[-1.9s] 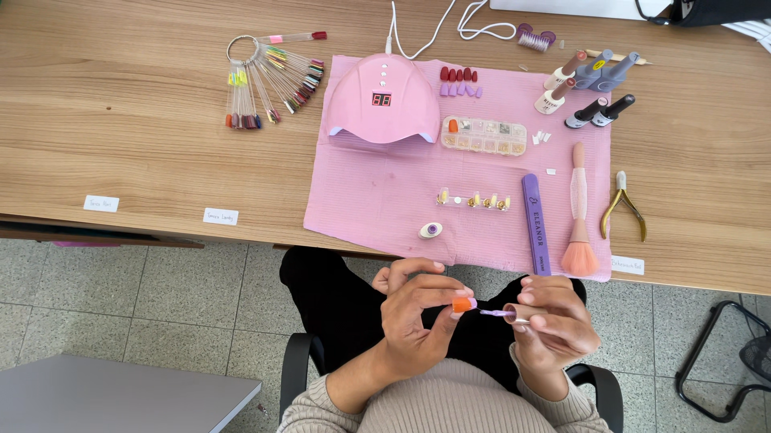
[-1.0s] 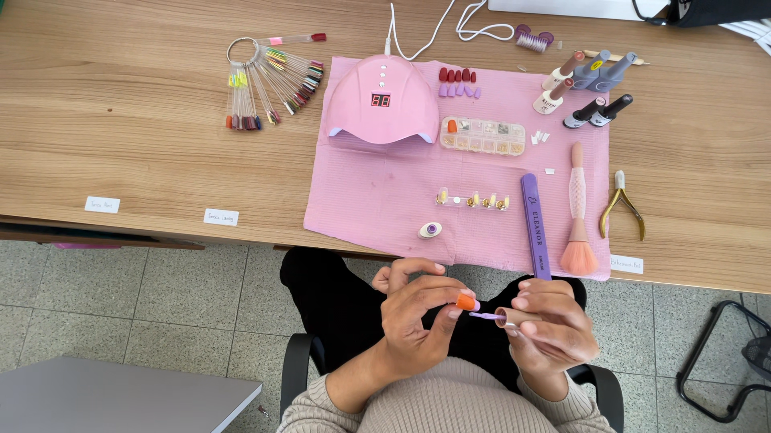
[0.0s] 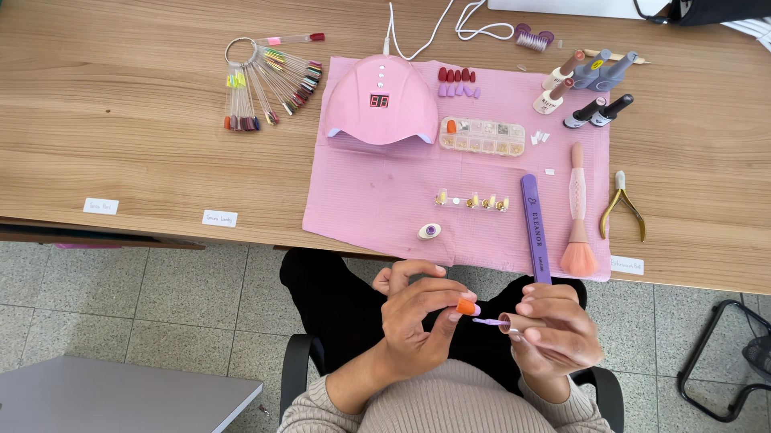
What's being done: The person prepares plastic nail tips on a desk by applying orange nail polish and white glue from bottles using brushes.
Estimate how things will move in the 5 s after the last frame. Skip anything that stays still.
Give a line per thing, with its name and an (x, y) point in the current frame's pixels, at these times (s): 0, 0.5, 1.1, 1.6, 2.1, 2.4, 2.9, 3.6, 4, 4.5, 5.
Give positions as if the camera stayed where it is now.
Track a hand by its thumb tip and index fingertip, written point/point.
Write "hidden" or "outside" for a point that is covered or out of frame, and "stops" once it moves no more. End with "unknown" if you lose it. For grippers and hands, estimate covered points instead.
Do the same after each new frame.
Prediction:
left hand: (453, 306)/(466, 304) (455, 306)/(468, 304) (450, 302)/(464, 298) (453, 301)/(465, 299) (454, 300)/(466, 299) (454, 302)/(468, 303) (454, 299)/(466, 301) (448, 297)/(468, 297) (448, 291)/(469, 294) (447, 287)/(470, 297) (448, 295)/(468, 297)
right hand: (513, 333)/(528, 333) (515, 335)/(529, 336) (515, 327)/(526, 325) (510, 328)/(524, 329) (512, 329)/(525, 329) (524, 331)/(538, 331) (520, 331)/(534, 331) (515, 322)/(526, 317) (531, 324)/(534, 308) (520, 328)/(522, 309) (520, 327)/(522, 308)

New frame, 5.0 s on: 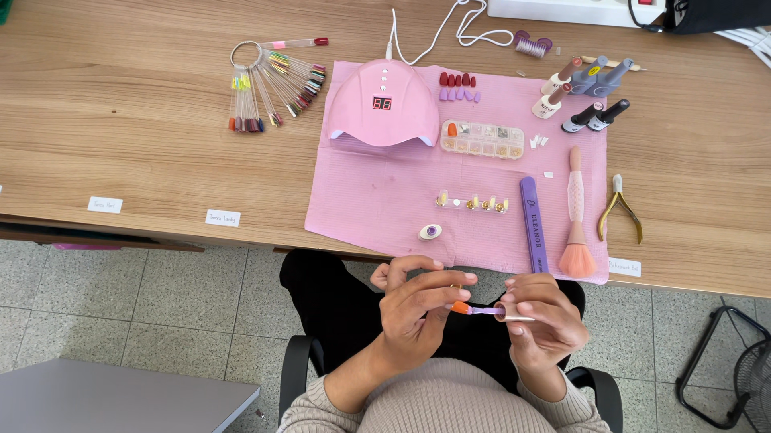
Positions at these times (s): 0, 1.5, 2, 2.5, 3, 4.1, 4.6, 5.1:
orange nail tip on a small stand: (460, 308) (463, 294) (462, 294) (461, 294) (463, 295) (440, 270) (425, 271) (419, 272)
rose-gold polish cap with brush: (508, 312) (505, 307) (505, 307) (503, 306) (505, 306) (531, 266) (514, 267) (502, 266)
left hand: (446, 294)/(466, 296) (455, 293)/(463, 290) (454, 293)/(462, 290) (455, 295)/(464, 290) (455, 296)/(466, 293) (438, 262)/(436, 262) (418, 260)/(423, 263) (414, 261)/(417, 267)
right hand: (517, 326)/(518, 308) (504, 314)/(518, 314) (505, 312)/(520, 314) (503, 313)/(517, 316) (505, 313)/(518, 311) (532, 277)/(543, 264) (516, 277)/(524, 264) (504, 276)/(511, 263)

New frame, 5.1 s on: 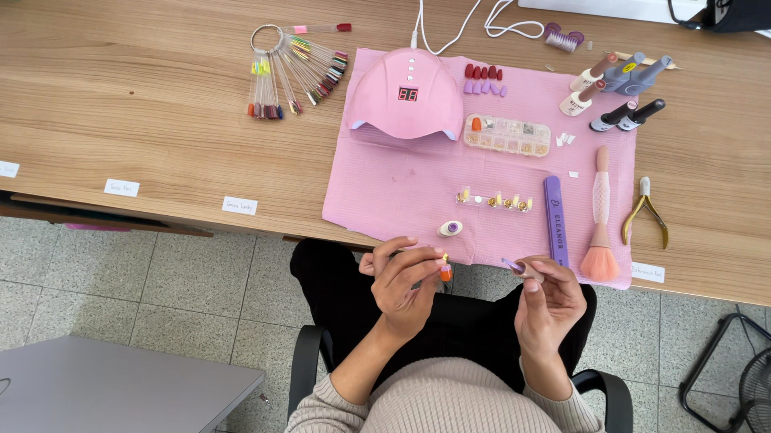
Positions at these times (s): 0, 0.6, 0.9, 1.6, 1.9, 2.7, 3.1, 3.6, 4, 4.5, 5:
orange nail tip on a small stand: (446, 273) (420, 229) (414, 221) (412, 217) (410, 215) (410, 215) hidden hidden hidden hidden hidden
rose-gold polish cap with brush: (528, 269) (493, 232) (482, 221) (479, 220) (468, 223) (457, 222) stops
left hand: (440, 262)/(443, 268) (421, 227)/(422, 223) (413, 221)/(414, 219) (417, 223)/(408, 211) (433, 241)/(416, 221) (444, 226)/(437, 230) (446, 227)/(438, 223) (452, 227)/(439, 221) (449, 224)/(441, 220) (451, 227)/(442, 223) (461, 241)/(444, 216)
right hand: (530, 280)/(537, 267) (484, 235)/(491, 223) (470, 222)/(477, 212) (473, 220)/(473, 213) (458, 224)/(459, 218) (441, 222)/(463, 223) (442, 224)/(458, 216) (452, 229)/(453, 216) stops

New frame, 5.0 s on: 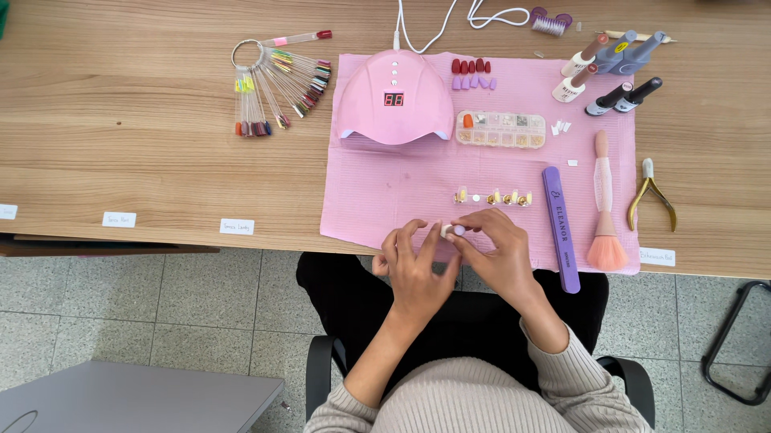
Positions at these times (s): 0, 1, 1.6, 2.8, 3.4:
orange nail tip on a small stand: hidden (405, 224) (391, 173) (391, 163) (394, 143)
rose-gold polish cap with brush: (458, 230) (516, 145) hidden hidden hidden
white bottle of lilac nail polish: (447, 231) (501, 155) hidden (510, 147) hidden
left hand: (461, 250)/(441, 226) (407, 228)/(404, 225) (395, 182)/(393, 175) (394, 170)/(391, 165) (394, 152)/(391, 147)
right hand: (449, 235)/(455, 223) (505, 164)/(520, 129) (479, 180)/(474, 155) (518, 171)/(510, 141) (423, 131)/(402, 75)

